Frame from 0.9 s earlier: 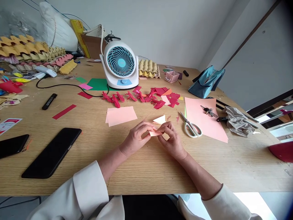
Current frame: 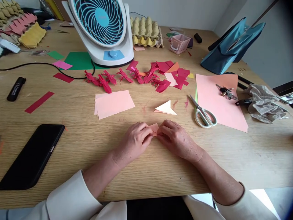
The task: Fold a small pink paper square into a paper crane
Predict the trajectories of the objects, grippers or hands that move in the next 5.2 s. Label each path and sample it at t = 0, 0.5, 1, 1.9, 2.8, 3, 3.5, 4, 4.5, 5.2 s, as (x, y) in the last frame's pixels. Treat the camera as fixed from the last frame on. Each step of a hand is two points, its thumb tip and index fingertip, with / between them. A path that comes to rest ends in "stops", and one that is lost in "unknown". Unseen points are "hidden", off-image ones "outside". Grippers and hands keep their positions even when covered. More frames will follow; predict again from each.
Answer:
left hand: (151, 135)/(153, 136) (149, 133)/(150, 135) (149, 137)/(156, 136) (147, 145)/(159, 135) (149, 147)/(158, 136) (148, 146)/(157, 136) (146, 147)/(154, 135) (146, 147)/(153, 136) (149, 137)/(150, 136) (153, 127)/(146, 133)
right hand: (158, 135)/(161, 139) (159, 134)/(158, 136) (164, 133)/(158, 136) (170, 132)/(164, 136) (168, 131)/(164, 135) (168, 134)/(160, 136) (169, 138)/(158, 137) (172, 136)/(167, 143) (154, 137)/(160, 132) (154, 133)/(159, 132)

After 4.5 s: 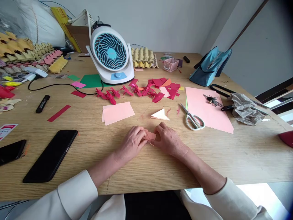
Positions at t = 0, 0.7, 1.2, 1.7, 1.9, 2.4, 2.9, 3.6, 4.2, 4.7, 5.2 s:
small pink origami paper: (151, 136) (148, 133) (148, 133) (145, 133) (147, 134) (147, 131) (148, 129) (150, 129) stops
left hand: (146, 139)/(147, 138) (148, 129)/(143, 134) (149, 129)/(145, 135) (145, 127)/(144, 130) (148, 129)/(147, 130) (150, 134)/(149, 132) (150, 132)/(151, 137) (151, 134)/(150, 140) (150, 131)/(150, 138) (151, 135)/(145, 140) (151, 135)/(145, 139)
right hand: (151, 139)/(156, 135) (150, 133)/(154, 133) (150, 133)/(153, 123) (152, 137)/(148, 134) (153, 137)/(148, 137) (151, 136)/(150, 135) (150, 132)/(153, 133) (152, 129)/(155, 132) (150, 131)/(154, 127) (149, 132)/(154, 136) (150, 130)/(153, 136)

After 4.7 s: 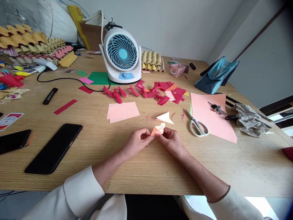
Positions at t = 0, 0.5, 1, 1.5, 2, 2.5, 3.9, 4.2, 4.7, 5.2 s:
small pink origami paper: (157, 130) (156, 129) (153, 134) (151, 136) (152, 135) (152, 134) (151, 134) (151, 133) (149, 132) (152, 137)
left hand: (156, 136)/(150, 141) (156, 137)/(149, 140) (154, 133)/(151, 136) (155, 136)/(146, 139) (156, 133)/(148, 138) (157, 132)/(151, 138) (155, 131)/(149, 140) (155, 131)/(149, 139) (153, 129)/(148, 138) (156, 137)/(146, 140)
right hand: (155, 133)/(159, 138) (157, 131)/(158, 138) (153, 140)/(157, 142) (152, 140)/(156, 144) (150, 139)/(156, 145) (151, 141)/(155, 148) (150, 141)/(156, 146) (150, 141)/(158, 146) (152, 141)/(160, 147) (154, 136)/(156, 140)

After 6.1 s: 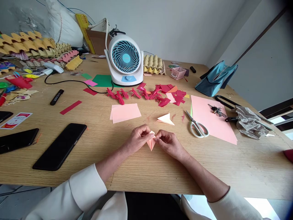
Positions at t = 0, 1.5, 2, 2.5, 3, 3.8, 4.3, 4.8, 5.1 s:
small pink origami paper: (151, 141) (155, 133) (156, 132) (156, 131) (157, 130) (156, 132) (154, 132) (154, 136) (153, 139)
left hand: (155, 133)/(149, 138) (156, 133)/(149, 138) (156, 136)/(150, 140) (157, 137)/(151, 139) (156, 138)/(150, 139) (150, 135)/(147, 137) (144, 134)/(148, 134) (151, 133)/(151, 135) (151, 136)/(152, 137)
right hand: (154, 138)/(157, 143) (157, 133)/(160, 138) (158, 132)/(160, 137) (158, 132)/(160, 137) (160, 130)/(160, 135) (160, 131)/(157, 129) (160, 131)/(158, 129) (157, 135)/(158, 135) (157, 137)/(158, 139)

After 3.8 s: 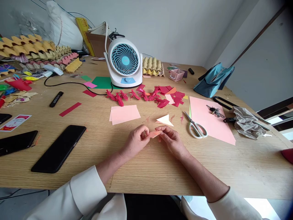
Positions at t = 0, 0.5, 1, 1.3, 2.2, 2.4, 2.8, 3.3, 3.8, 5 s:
small pink origami paper: (155, 133) (154, 133) (153, 137) (153, 140) (153, 143) stops
left hand: (149, 136)/(146, 138) (144, 136)/(147, 135) (151, 134)/(150, 136) (150, 137)/(151, 139) (151, 140)/(153, 140) (149, 139)/(152, 138) (149, 140)/(151, 143) (152, 142)/(155, 144) (154, 143)/(152, 146) (149, 148)/(158, 147)
right hand: (159, 132)/(156, 130) (159, 132)/(157, 130) (156, 136)/(157, 136) (156, 138)/(157, 140) (160, 141)/(158, 144) (160, 140)/(157, 142) (159, 142)/(157, 143) (160, 143)/(158, 144) (160, 145)/(160, 146) (163, 147)/(158, 148)

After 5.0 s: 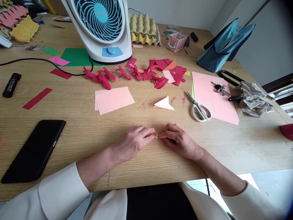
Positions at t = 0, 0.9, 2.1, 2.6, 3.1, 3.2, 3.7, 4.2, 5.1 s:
left hand: (147, 138)/(157, 136) (145, 143)/(158, 138) (149, 137)/(155, 139) (155, 134)/(153, 136) stops

